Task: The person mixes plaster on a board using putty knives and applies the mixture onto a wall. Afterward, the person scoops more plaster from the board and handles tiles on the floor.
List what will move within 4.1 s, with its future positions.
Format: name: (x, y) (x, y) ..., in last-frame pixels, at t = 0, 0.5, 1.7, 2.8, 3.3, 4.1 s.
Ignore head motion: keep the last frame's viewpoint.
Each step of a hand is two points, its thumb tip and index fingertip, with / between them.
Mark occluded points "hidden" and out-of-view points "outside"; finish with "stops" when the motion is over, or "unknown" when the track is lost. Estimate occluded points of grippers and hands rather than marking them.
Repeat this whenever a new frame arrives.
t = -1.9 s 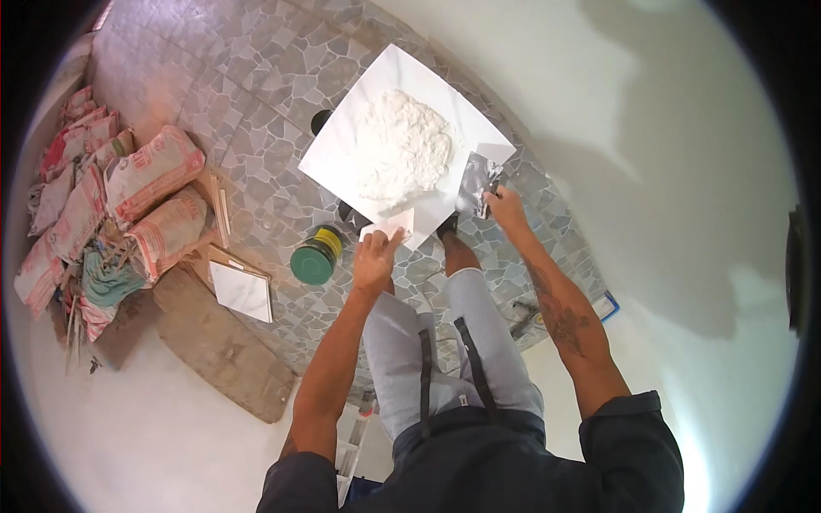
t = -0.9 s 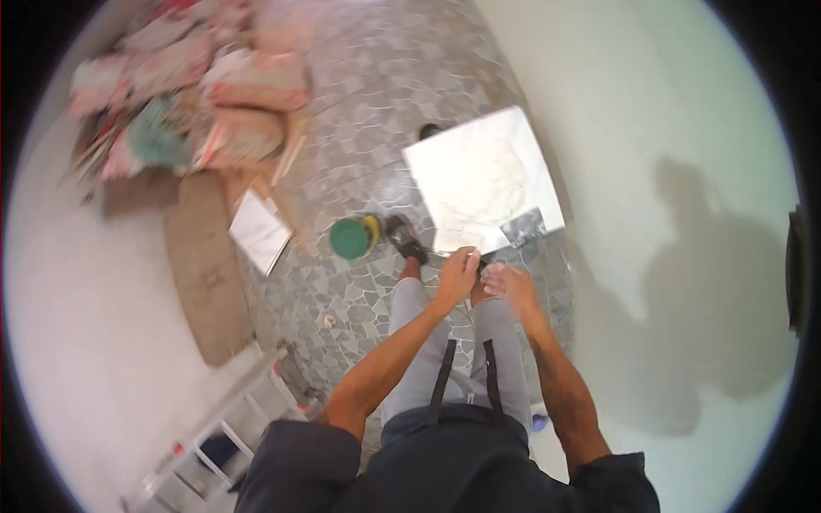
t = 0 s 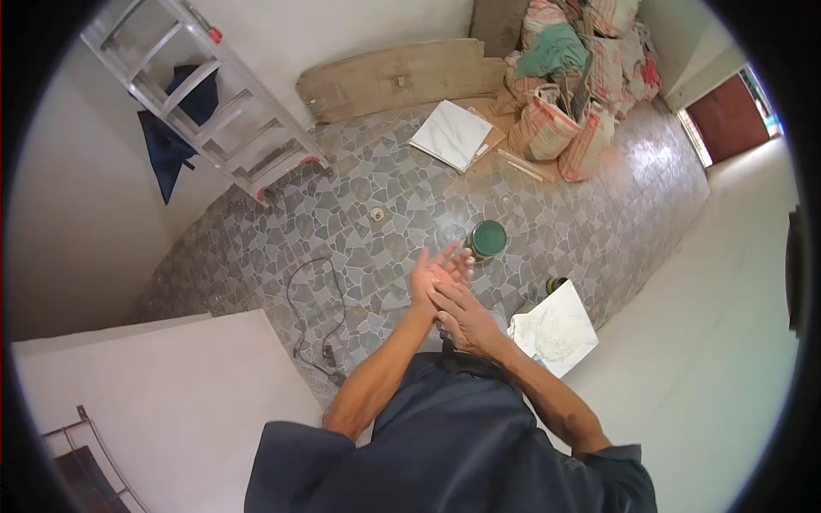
left hand: (424, 248)/(457, 242) (371, 301)/(366, 307) (377, 152)/(381, 156) (388, 72)/(388, 79) (420, 80)/(420, 87) (397, 89)/(394, 96)
right hand: (444, 317)/(433, 293) (531, 252)/(531, 253) (548, 241)/(541, 246) (416, 215)/(409, 219) (382, 218)/(380, 218) (334, 250)/(338, 247)

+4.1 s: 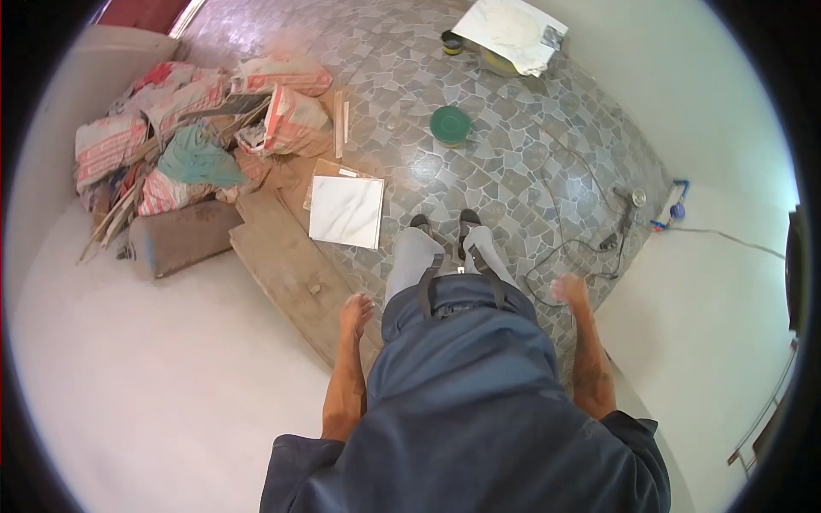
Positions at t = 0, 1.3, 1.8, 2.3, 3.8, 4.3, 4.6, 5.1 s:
left hand: (357, 295)/(364, 293) (345, 234)/(353, 234) (352, 253)/(357, 252) (351, 261)/(358, 259) (526, 315)/(526, 310) (542, 287)/(542, 281) (472, 397)/(471, 391) (498, 344)/(500, 342)
right hand: (564, 279)/(557, 275) (506, 354)/(500, 352) (512, 352)/(509, 348) (525, 347)/(520, 347) (357, 175)/(361, 175) (383, 204)/(391, 198) (370, 250)/(378, 241) (359, 291)/(365, 282)

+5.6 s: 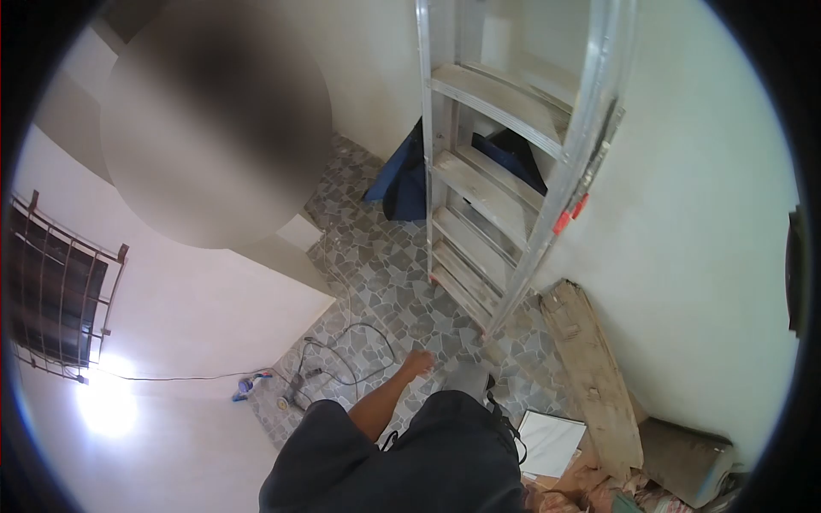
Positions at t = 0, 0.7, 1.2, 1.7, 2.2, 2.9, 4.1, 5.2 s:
green and yellow paint can with green top: (429, 502) (429, 502) (429, 502) (429, 502) (429, 502) (432, 494) (493, 421) (489, 403)
left hand: (432, 359)/(434, 360) (467, 382)/(467, 383) (515, 380)/(510, 378) (586, 371)/(583, 375) (593, 452)/(588, 447) (512, 470)/(509, 467) (539, 471)/(540, 471) (577, 452)/(580, 450)
right hand: (531, 469)/(526, 470) outside outside (421, 501)/(419, 494) (415, 497)/(411, 492) (422, 508)/(426, 507) (453, 452)/(454, 454) (435, 505)/(433, 506)

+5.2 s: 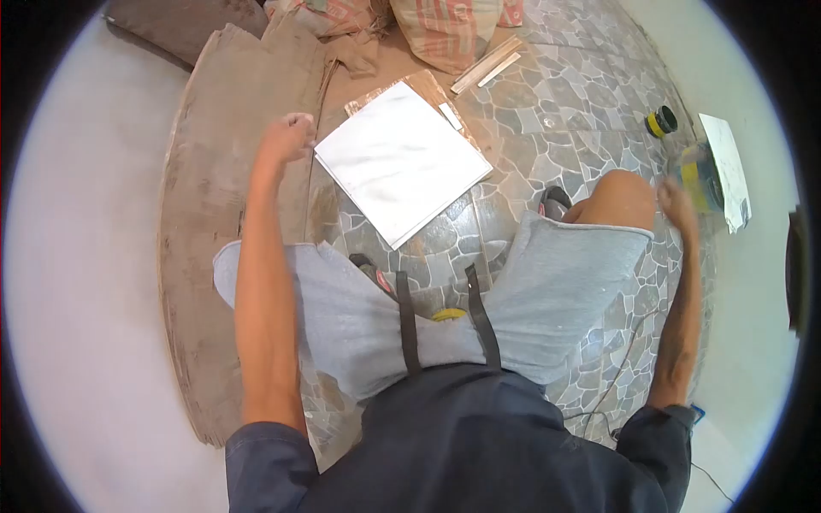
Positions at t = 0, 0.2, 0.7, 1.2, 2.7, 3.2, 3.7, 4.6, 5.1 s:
left hand: (311, 120)/(309, 121) (335, 123)/(335, 126) (380, 218)/(377, 225) (381, 224)/(383, 230) (378, 223)/(376, 229) (372, 226)/(372, 231) (374, 226)/(373, 231) (386, 222)/(383, 226) (386, 226)/(391, 231)
right hand: (657, 190)/(657, 188) (642, 85)/(641, 77) (454, 202)/(456, 203) (447, 192)/(445, 201) (447, 197)/(445, 206) (446, 199)/(445, 206) (466, 186)/(473, 189) (441, 201)/(438, 208) (437, 206)/(436, 213)

